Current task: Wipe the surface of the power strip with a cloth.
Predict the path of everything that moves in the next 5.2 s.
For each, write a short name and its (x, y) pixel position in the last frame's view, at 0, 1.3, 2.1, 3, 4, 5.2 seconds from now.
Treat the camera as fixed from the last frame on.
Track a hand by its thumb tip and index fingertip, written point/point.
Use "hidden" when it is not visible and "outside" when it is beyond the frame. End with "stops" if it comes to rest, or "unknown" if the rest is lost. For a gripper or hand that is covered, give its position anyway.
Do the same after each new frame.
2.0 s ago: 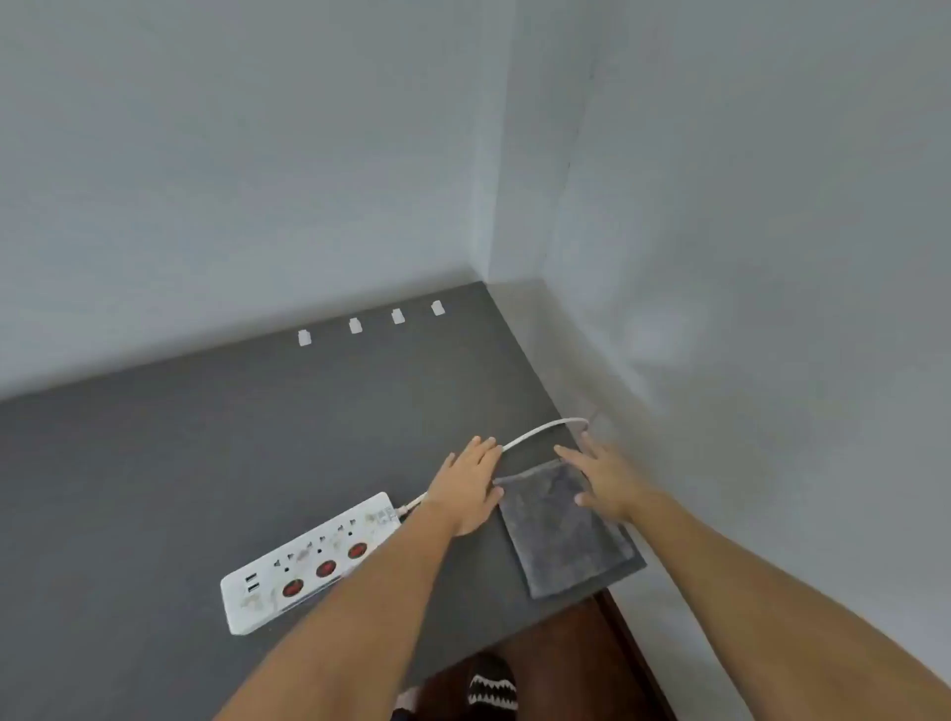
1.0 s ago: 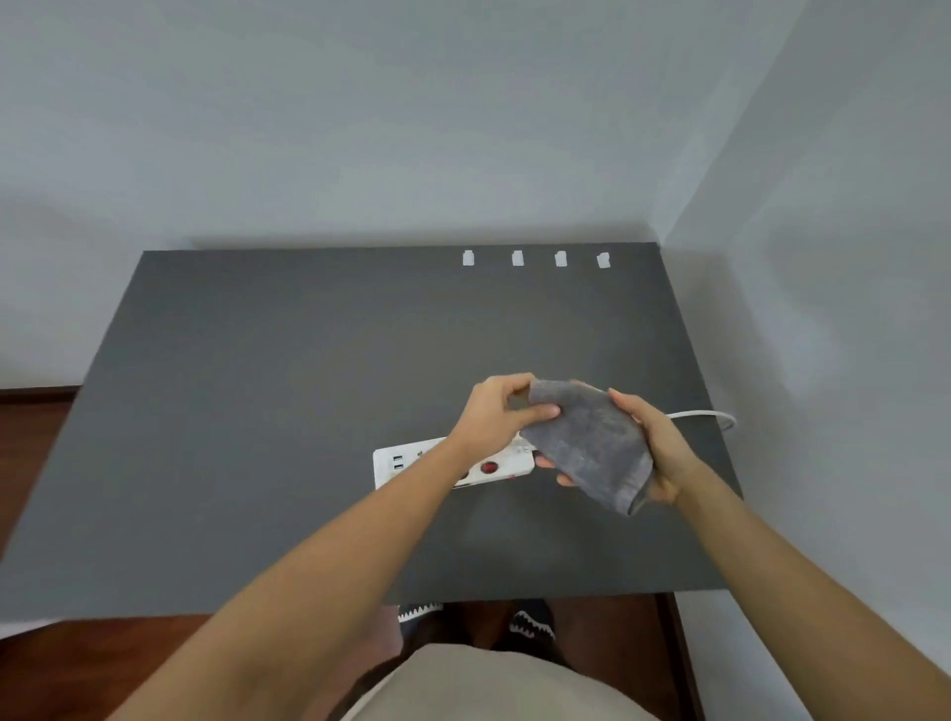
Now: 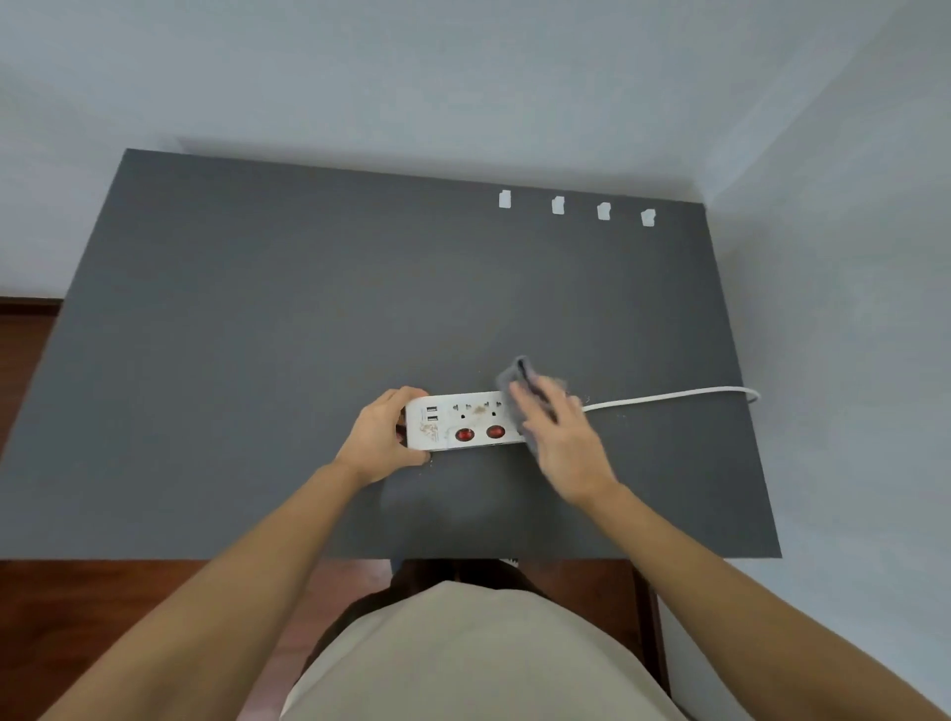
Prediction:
gray cloth: (523, 395) (505, 393) (591, 426) (513, 373) (560, 393) (637, 346)
white power strip with cable: (487, 419) (487, 410) (505, 384) (514, 393) (514, 401) (566, 336)
left hand: (427, 460)/(431, 408) (429, 451)/(433, 400) (449, 413)/(451, 374) (465, 438)/(451, 392) (465, 448)/(448, 399) (491, 352)/(526, 307)
right hand: (535, 423)/(520, 382) (512, 411)/(496, 368) (609, 402)/(606, 382) (509, 371)/(554, 322) (563, 382)/(565, 361) (659, 356)/(661, 319)

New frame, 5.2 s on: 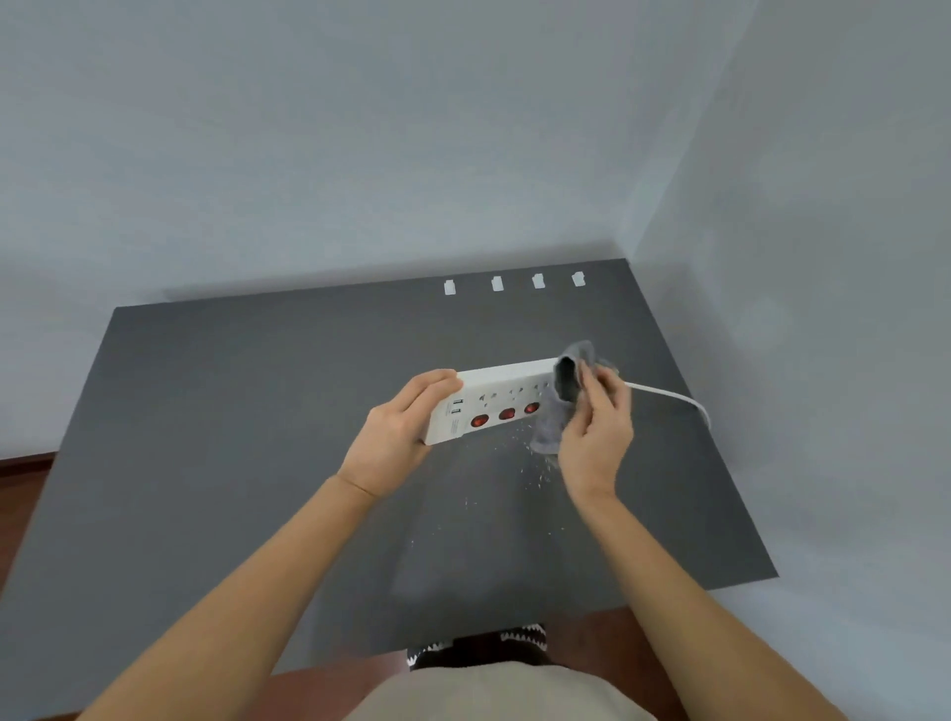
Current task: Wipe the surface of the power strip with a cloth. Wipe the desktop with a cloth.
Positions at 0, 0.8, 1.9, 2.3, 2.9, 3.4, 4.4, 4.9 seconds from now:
gray cloth: (565, 395) (523, 395) (605, 350) (632, 329) (608, 329) (616, 326) (512, 483) (708, 424)
white power strip with cable: (501, 398) (491, 401) (480, 310) (439, 312) (437, 325) stops
left hand: (437, 425)/(456, 380) (470, 445)/(451, 380) (439, 349)/(420, 295) (405, 339)/(391, 306) (397, 359)/(388, 319) (375, 379)/(362, 347) (351, 451)/(347, 427) (352, 450)/(348, 424)
right hand: (589, 400)/(583, 368) (522, 379)/(513, 357) (598, 343)/(591, 322) (629, 328)/(615, 313) (596, 325)/(605, 311) (615, 314)/(609, 293) (518, 488)/(510, 463) (724, 420)/(724, 394)

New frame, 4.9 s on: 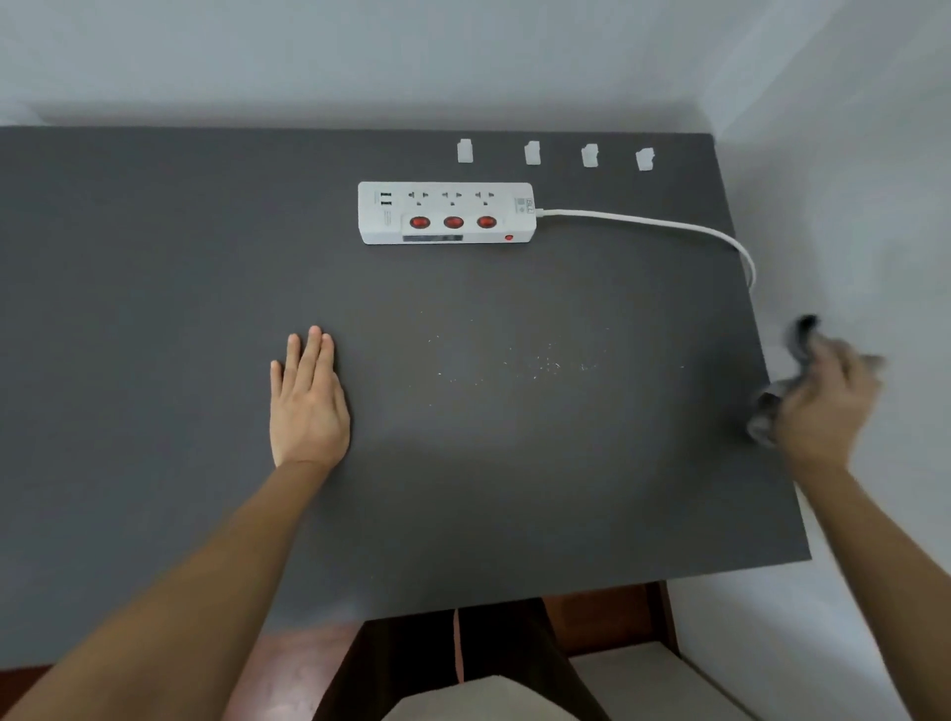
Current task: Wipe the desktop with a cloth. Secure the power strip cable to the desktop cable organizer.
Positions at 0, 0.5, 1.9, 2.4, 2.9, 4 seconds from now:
gray cloth: (788, 389) (384, 368) (790, 495) (354, 558) (796, 538) (695, 477)
left hand: (325, 377)/(320, 341) (327, 378)/(320, 343) (330, 378)/(322, 341) (324, 379)/(323, 344) (323, 378)/(321, 343) (466, 237)/(458, 189)
right hand: (814, 389)/(820, 353) (399, 381)/(391, 337) (811, 480)/(818, 481) (368, 576)/(343, 559) (781, 553)/(805, 518) (672, 245)/(671, 216)

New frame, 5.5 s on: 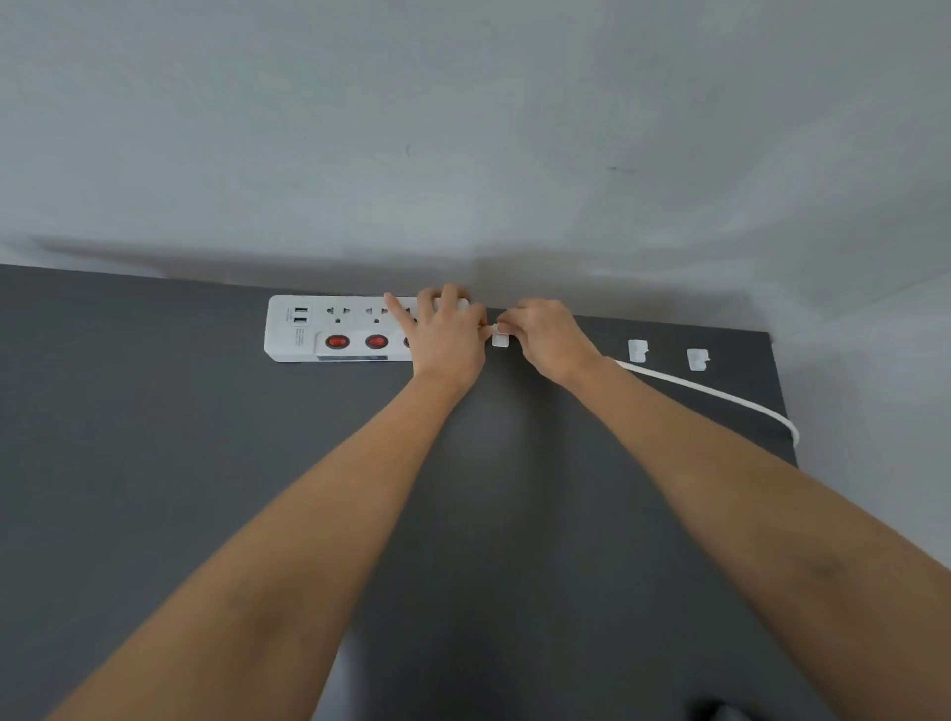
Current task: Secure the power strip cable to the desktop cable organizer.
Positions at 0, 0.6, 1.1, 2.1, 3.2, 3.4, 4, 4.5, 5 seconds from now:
white power strip with cable: (371, 329) (366, 326) (368, 326) (379, 327) (391, 328) (375, 326) (402, 327) (400, 331) (382, 336)
left hand: (483, 324)/(476, 328) (552, 336)/(551, 337) (553, 330)/(547, 332) (629, 341)/(626, 341) (682, 351)/(677, 347) (634, 350)/(624, 302) (449, 364)/(452, 296) (468, 368)/(468, 292) (529, 347)/(525, 329)
right hand: (509, 327)/(507, 337) (581, 334)/(581, 353) (584, 335)/(582, 352) (649, 347)/(637, 351) (704, 360)/(696, 366) (741, 377)/(730, 363) (762, 381)/(757, 360) (713, 392)/(711, 345) (704, 376)/(699, 346)

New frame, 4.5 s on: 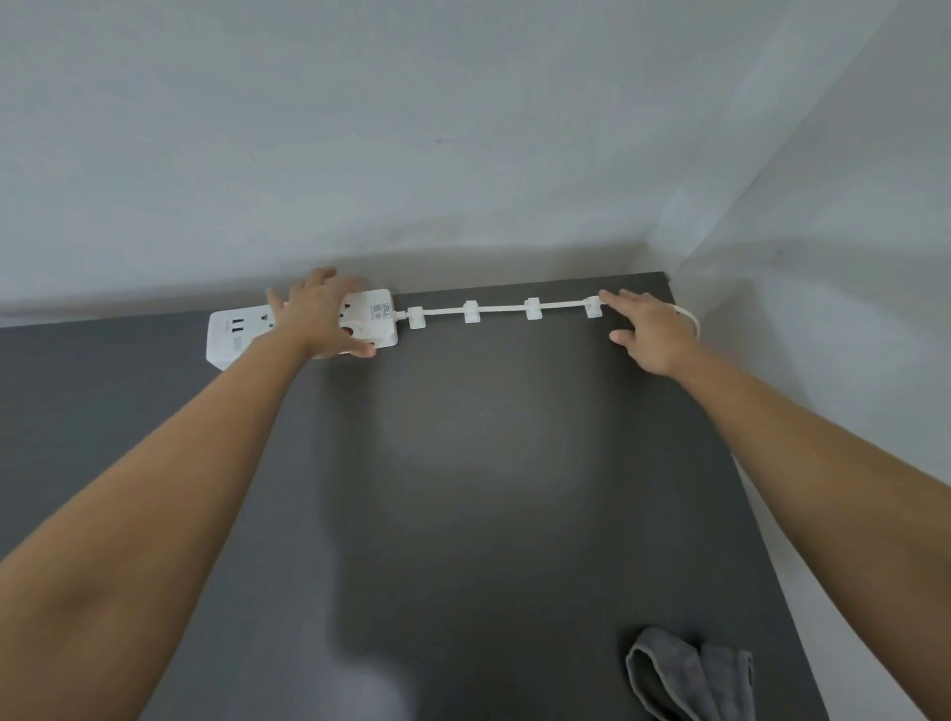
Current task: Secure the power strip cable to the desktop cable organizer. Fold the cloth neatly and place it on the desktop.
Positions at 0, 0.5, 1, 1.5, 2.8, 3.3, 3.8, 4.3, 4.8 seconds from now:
gray cloth: (691, 681) (691, 681) (691, 681) (691, 681) (691, 681) (691, 681) (691, 681) (693, 719) outside
white power strip with cable: (302, 327) (281, 334) stops
left hand: (371, 350)/(363, 282) (427, 322)/(424, 307) (422, 327)/(418, 316) (414, 337)/(412, 315) (418, 319)/(409, 314) (404, 366)/(399, 313) outside (702, 682)/(678, 682) outside
right hand: (615, 334)/(606, 290) (601, 319)/(593, 294) (598, 321)/(590, 295) (593, 344)/(588, 294) (595, 309)/(587, 305) (650, 329)/(642, 285) (815, 634)/(785, 625) (751, 711)/outside outside

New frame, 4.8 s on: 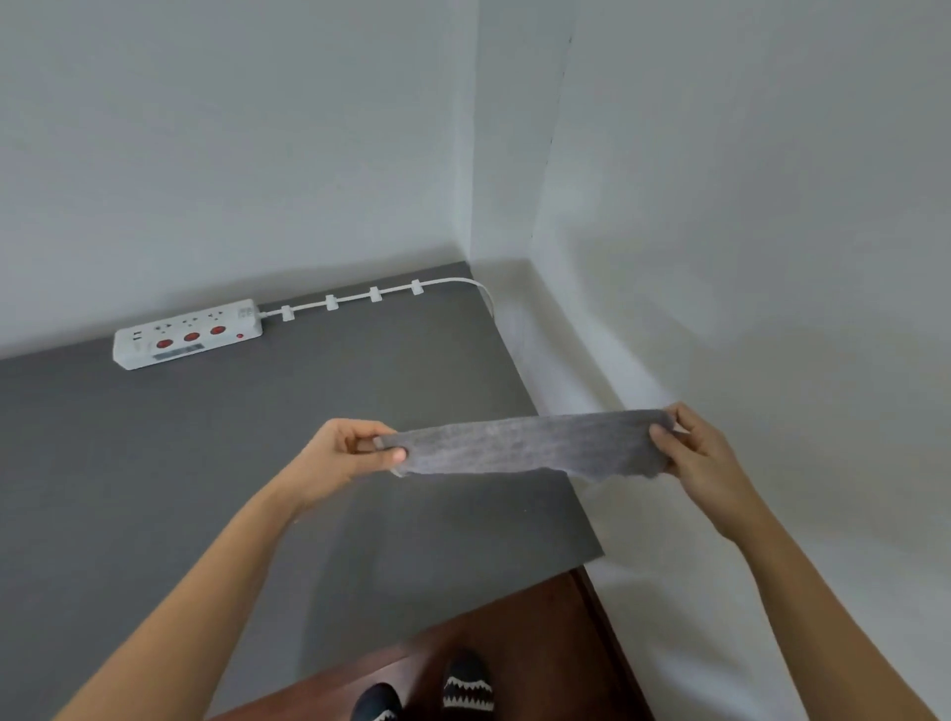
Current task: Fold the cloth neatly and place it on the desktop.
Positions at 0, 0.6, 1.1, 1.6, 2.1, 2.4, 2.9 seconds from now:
gray cloth: (528, 446) (478, 532) (485, 530) (484, 537) (443, 536) (435, 551) (519, 524)
left hand: (409, 463)/(411, 458) (406, 547)/(388, 520) (387, 558)/(378, 557) (408, 561)/(418, 529) (376, 474)/(416, 508) (386, 559)/(374, 496) (493, 557)/(486, 486)
right hand: (650, 427)/(651, 441) (545, 510)/(561, 483) (566, 500)/(581, 504) (566, 559)/(600, 562) (390, 581)/(404, 580) (450, 566)/(450, 524) (537, 540)/(544, 488)

